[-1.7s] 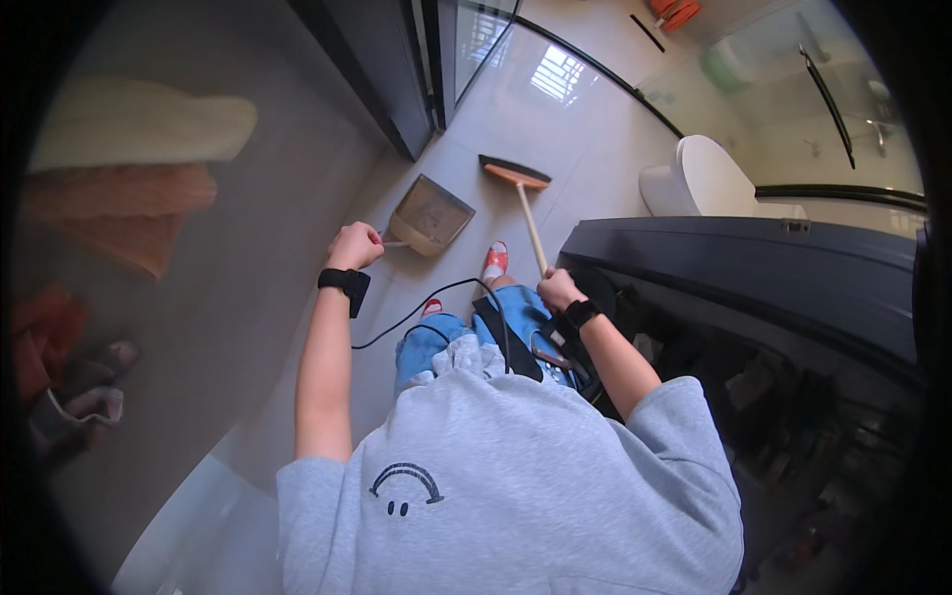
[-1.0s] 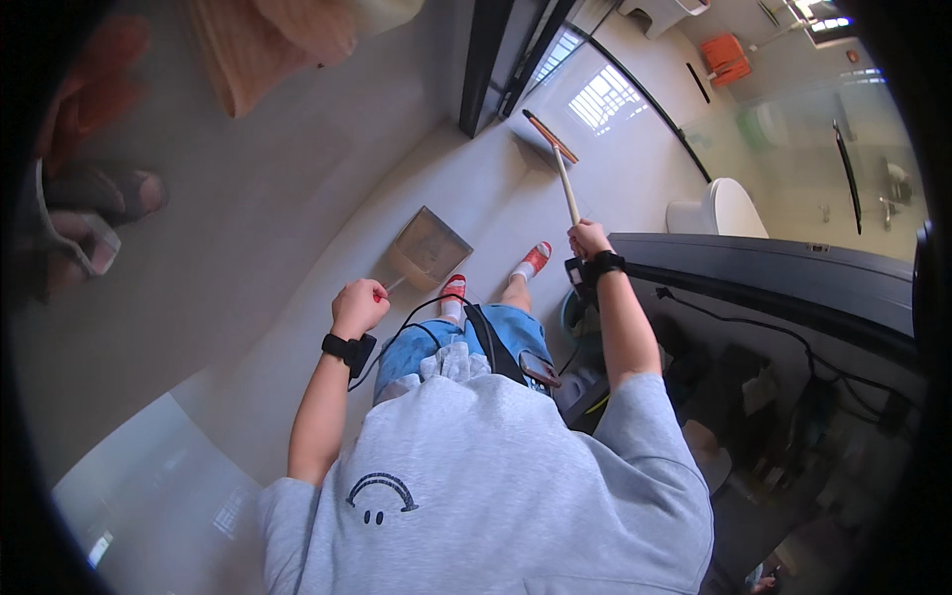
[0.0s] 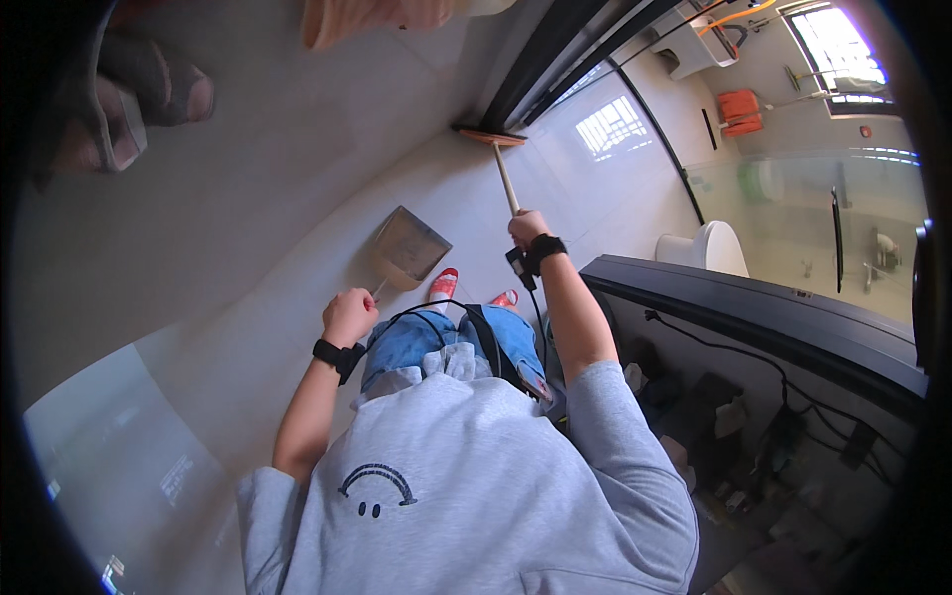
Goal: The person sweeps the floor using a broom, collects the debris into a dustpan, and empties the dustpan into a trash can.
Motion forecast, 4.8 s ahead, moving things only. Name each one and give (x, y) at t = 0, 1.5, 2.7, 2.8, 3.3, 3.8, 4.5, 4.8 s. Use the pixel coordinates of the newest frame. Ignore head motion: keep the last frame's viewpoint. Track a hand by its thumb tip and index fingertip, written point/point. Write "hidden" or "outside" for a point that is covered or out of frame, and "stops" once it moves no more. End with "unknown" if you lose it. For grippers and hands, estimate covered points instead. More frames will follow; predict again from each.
orange broom with wooden handle: (497, 147) (498, 258) (494, 299) (499, 296) (573, 250) (487, 285) (543, 255) (531, 263)
long-handled beige dustpan: (408, 248) (430, 258) (420, 275) (422, 274) (429, 280) (420, 282) (422, 285) (430, 282)
left hand: (371, 308)/(371, 304) (356, 298)/(355, 295) (379, 290)/(377, 287) (372, 292)/(370, 288) (353, 310)/(353, 303) (345, 302)/(344, 297) stops
right hand: (512, 224)/(509, 226) (553, 374)/(550, 350) (525, 406)/(523, 399) (541, 409)/(537, 398) (557, 330)/(558, 333) (500, 396)/(501, 389) (526, 349)/(529, 350) (507, 361)/(511, 353)

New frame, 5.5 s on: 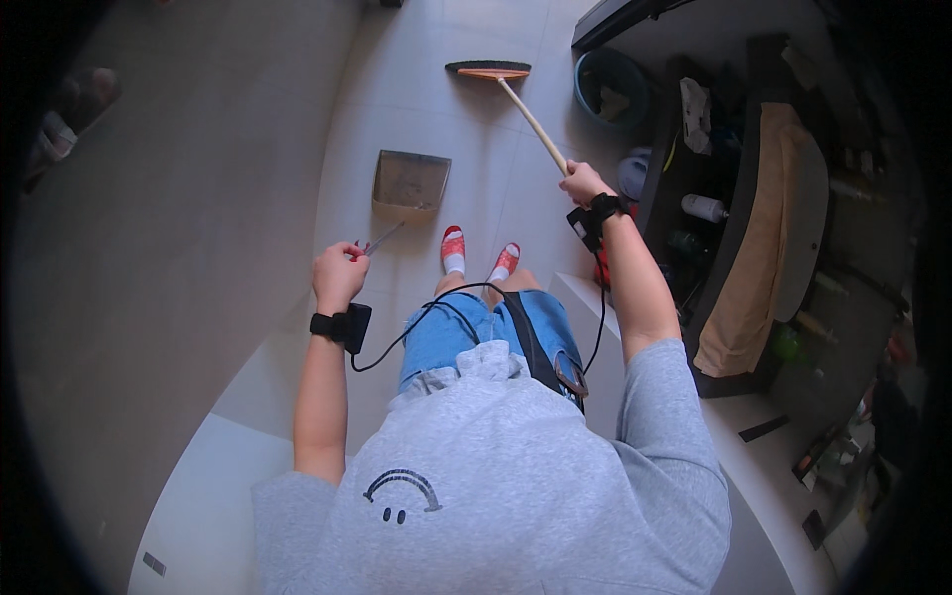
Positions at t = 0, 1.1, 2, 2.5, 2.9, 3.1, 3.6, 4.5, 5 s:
orange broom with wooden handle: (501, 82) (497, 75) (513, 116) (492, 220) (542, 145) (559, 149) (522, 233) (603, 191) (607, 209)
long-handled beige dustpan: (411, 184) (420, 174) (396, 197) (398, 202) (403, 204) (408, 205) (413, 195) (462, 196) (452, 208)
left hand: (361, 259)/(358, 254) (351, 259)/(349, 258) (353, 257)/(348, 255) (350, 255)/(345, 253) (350, 252)/(347, 250) (348, 245)/(345, 244) (349, 243)/(349, 240) (373, 266)/(372, 259) (371, 265)/(371, 256)
right hand: (563, 182)/(567, 179) (556, 194)/(554, 175) (574, 237)/(576, 214) (588, 340)/(581, 325) (596, 290)/(597, 268) (591, 273)/(588, 259) (586, 366)/(583, 346) (595, 314)/(596, 300) (615, 329)/(611, 326)

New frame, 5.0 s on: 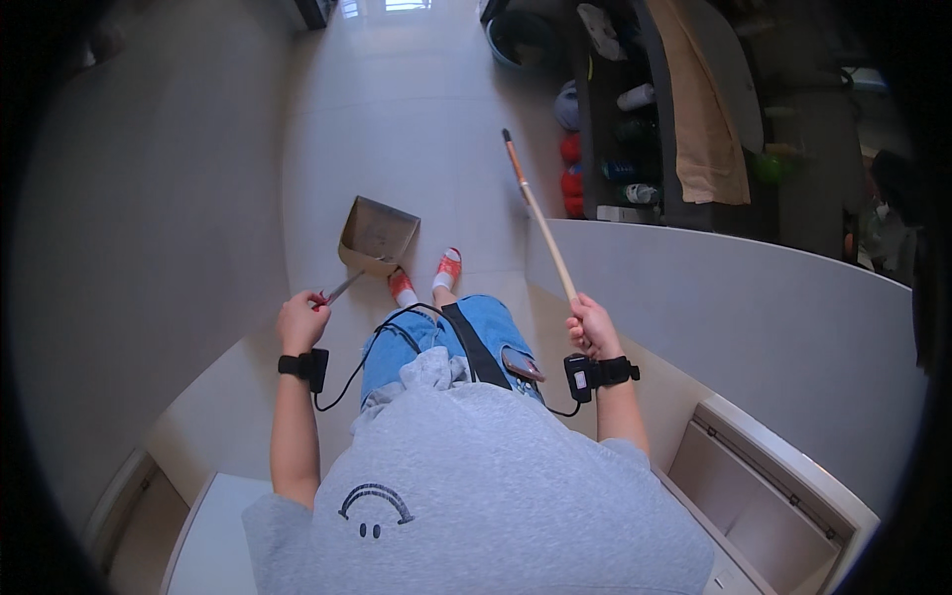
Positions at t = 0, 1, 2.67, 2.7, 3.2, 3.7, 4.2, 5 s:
orange broom with wooden handle: (524, 184) (438, 215) (423, 71) (421, 71) (367, 207) (351, 89) (343, 182) (294, 86)
long-handled beige dustpan: (376, 237) (361, 249) (331, 227) (329, 226) (324, 241) (304, 256) (293, 271) (286, 269)
left hand: (320, 308)/(320, 301) (332, 305)/(330, 299) (325, 313)/(326, 308) (325, 312)/(325, 308) (320, 320)/(319, 316) (322, 327)/(322, 325) (314, 326)/(311, 323) (315, 322)/(313, 321)
right hand: (574, 298)/(570, 297) (496, 268)/(505, 274) (465, 122)/(467, 122) (465, 124)/(467, 124) (506, 238)/(496, 230) (422, 118)/(428, 115) (478, 208)/(456, 192) (341, 110)/(346, 110)

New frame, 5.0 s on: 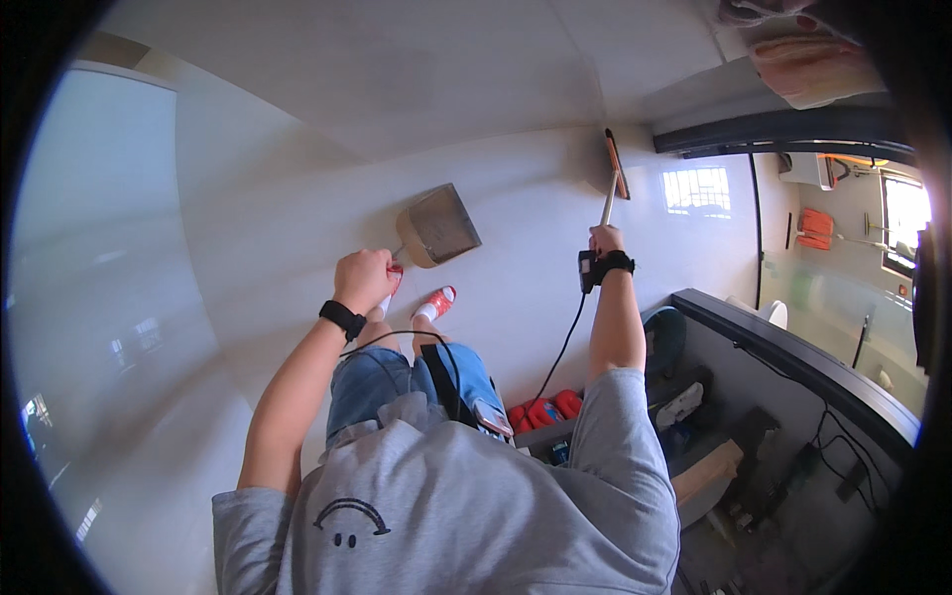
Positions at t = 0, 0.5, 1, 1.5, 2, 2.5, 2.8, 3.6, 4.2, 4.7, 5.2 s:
orange broom with wooden handle: (614, 176) (495, 220) (488, 214) (421, 253) (370, 240) (335, 305) (364, 308) (419, 338) (435, 377) (520, 411) (340, 396)
long-handled beige dustpan: (437, 226) (421, 238) (369, 265) (321, 295) (297, 319) (281, 330) (291, 332) (310, 345) (329, 352) (325, 368) (299, 372)
left hand: (387, 274)/(387, 269) (387, 262)/(384, 260) (325, 322)/(321, 319) (303, 343)/(301, 339) (268, 369)/(268, 367) (263, 368)/(261, 364) (259, 363)/(258, 359) (263, 361)/(261, 358) (264, 374)/(265, 369) (254, 391)/(254, 382) (252, 389)/(254, 381)
right hand: (590, 227)/(591, 233) (516, 370)/(525, 339) (515, 345)/(519, 336) (453, 387)/(462, 359) (423, 378)/(433, 357) (396, 431)/(403, 407) (426, 458)/(436, 439) (409, 438)/(424, 426) (449, 480)/(453, 467) (487, 433)/(485, 439) (375, 473)/(380, 470)

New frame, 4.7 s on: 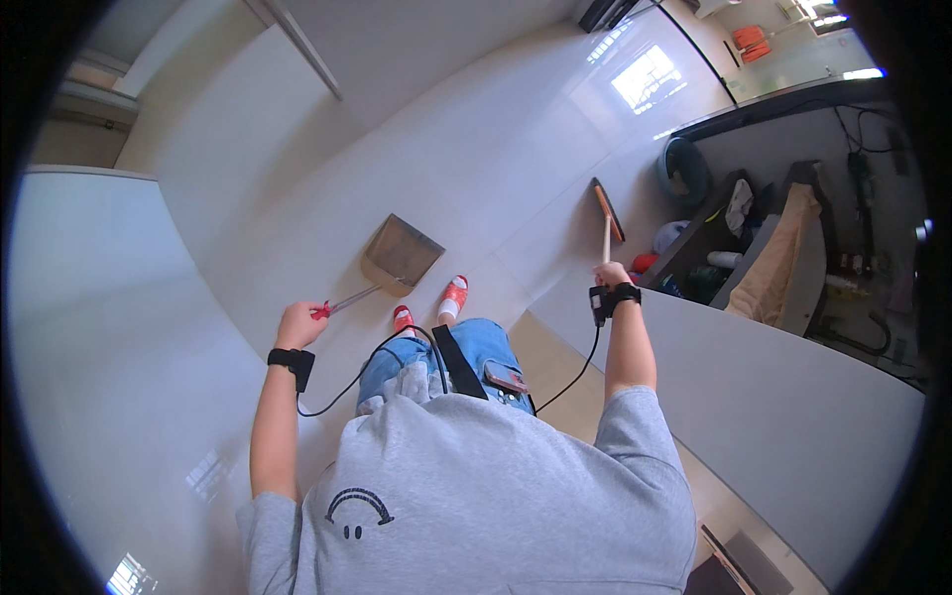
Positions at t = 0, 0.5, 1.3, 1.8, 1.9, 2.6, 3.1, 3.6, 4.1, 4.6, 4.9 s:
orange broom with wooden handle: (608, 219) (427, 245) (385, 209) (283, 272) (284, 239) (300, 290) (249, 251) (276, 247) (241, 348) (236, 315) (269, 398)
long-handled beige dustpan: (400, 254) (373, 261) (306, 306) (282, 323) (277, 332) (265, 344) (271, 353) (273, 365) (279, 387) (278, 426) (278, 441)
left hand: (326, 318)/(324, 312) (323, 312)/(324, 306) (299, 350)/(297, 350) (278, 369)/(277, 371) (274, 377)/(275, 378) (274, 389)/(275, 390) (291, 414)/(292, 415) (291, 420)/(294, 422) (302, 437)/(304, 437) (307, 467)/(311, 466) (304, 468)/(308, 468)
right hand: (593, 266)/(595, 272) (504, 325)/(507, 321) (445, 302)/(454, 298) (409, 337)/(409, 335) (394, 306)/(398, 308) (407, 352)/(405, 336) (339, 268)/(344, 266) (381, 280)/(372, 264) (317, 320)/(320, 319) (312, 339)/(306, 323) (340, 391)/(335, 366)

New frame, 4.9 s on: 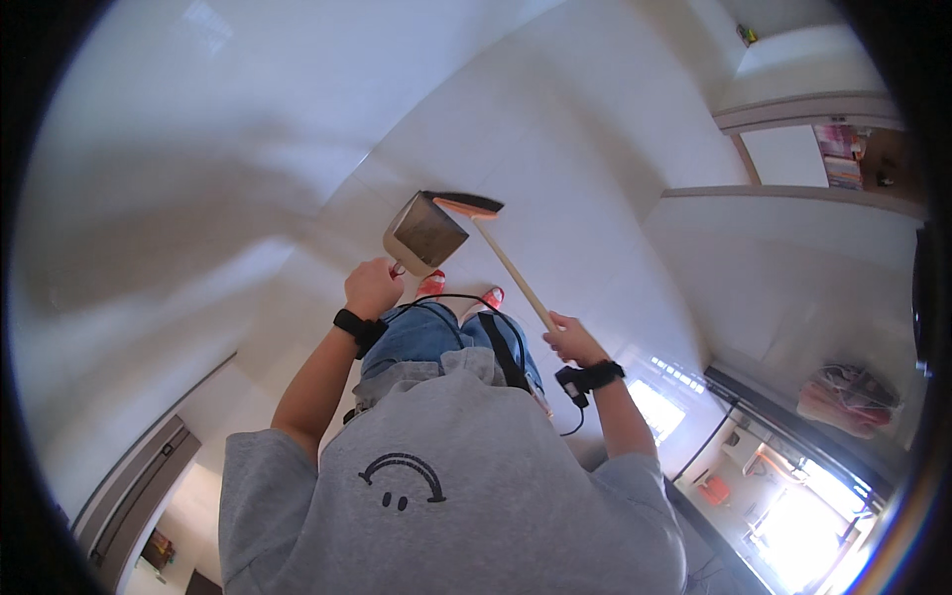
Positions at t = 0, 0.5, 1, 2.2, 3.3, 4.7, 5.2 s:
orange broom with wooden handle: (472, 217) (497, 122) (423, 167) (442, 283) (492, 316) (460, 352) (531, 388)
long-handled beige dustpan: (424, 235) (392, 234) (371, 240) (396, 283) (430, 326) (411, 340) (411, 338)
left hand: (395, 276)/(390, 277) (357, 311)/(354, 306) (343, 306)/(342, 305) (346, 287)/(341, 295) (352, 344)/(350, 337) (364, 347)/(359, 341) (341, 333)/(341, 325)
right hand: (545, 339)/(545, 316) (519, 200)/(522, 204) (484, 303)/(488, 274) (497, 397)/(496, 386) (472, 415)/(474, 411) (419, 433)/(423, 431) (485, 442)/(484, 448)

